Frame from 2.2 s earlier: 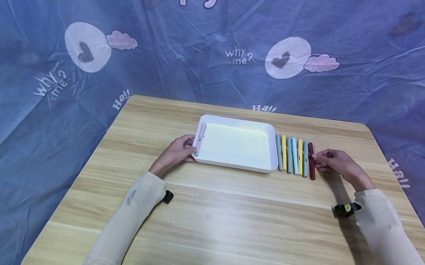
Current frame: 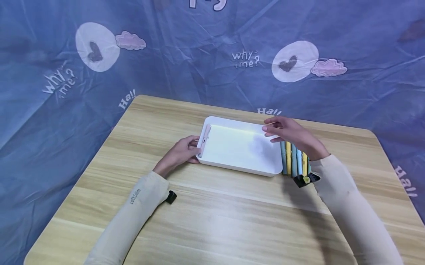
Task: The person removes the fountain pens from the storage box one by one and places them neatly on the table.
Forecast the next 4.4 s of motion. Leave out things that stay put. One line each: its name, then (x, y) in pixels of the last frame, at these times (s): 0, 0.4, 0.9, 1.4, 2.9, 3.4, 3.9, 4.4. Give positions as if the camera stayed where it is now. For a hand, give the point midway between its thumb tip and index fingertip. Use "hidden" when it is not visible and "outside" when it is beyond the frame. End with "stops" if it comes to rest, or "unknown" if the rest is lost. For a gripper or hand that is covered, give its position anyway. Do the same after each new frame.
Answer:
pale pink fountain pen: (205, 140) (205, 140) (205, 140) (205, 140) (209, 142) (212, 140) (214, 138) (222, 134)
right hand: (269, 124) (246, 125) (227, 129) (217, 134) (216, 138) (215, 138) (217, 136) (225, 132)

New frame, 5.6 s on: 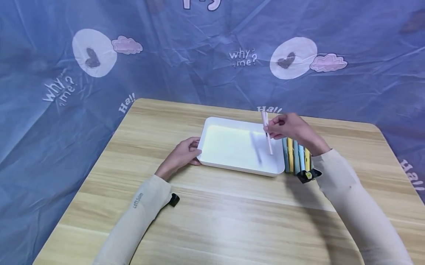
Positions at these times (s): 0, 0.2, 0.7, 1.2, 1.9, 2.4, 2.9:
pale pink fountain pen: (268, 132) (276, 134) (297, 139) (315, 146) (328, 159) stops
right hand: (271, 129) (279, 130) (303, 134) (321, 143) (335, 157) (333, 163) (332, 160)

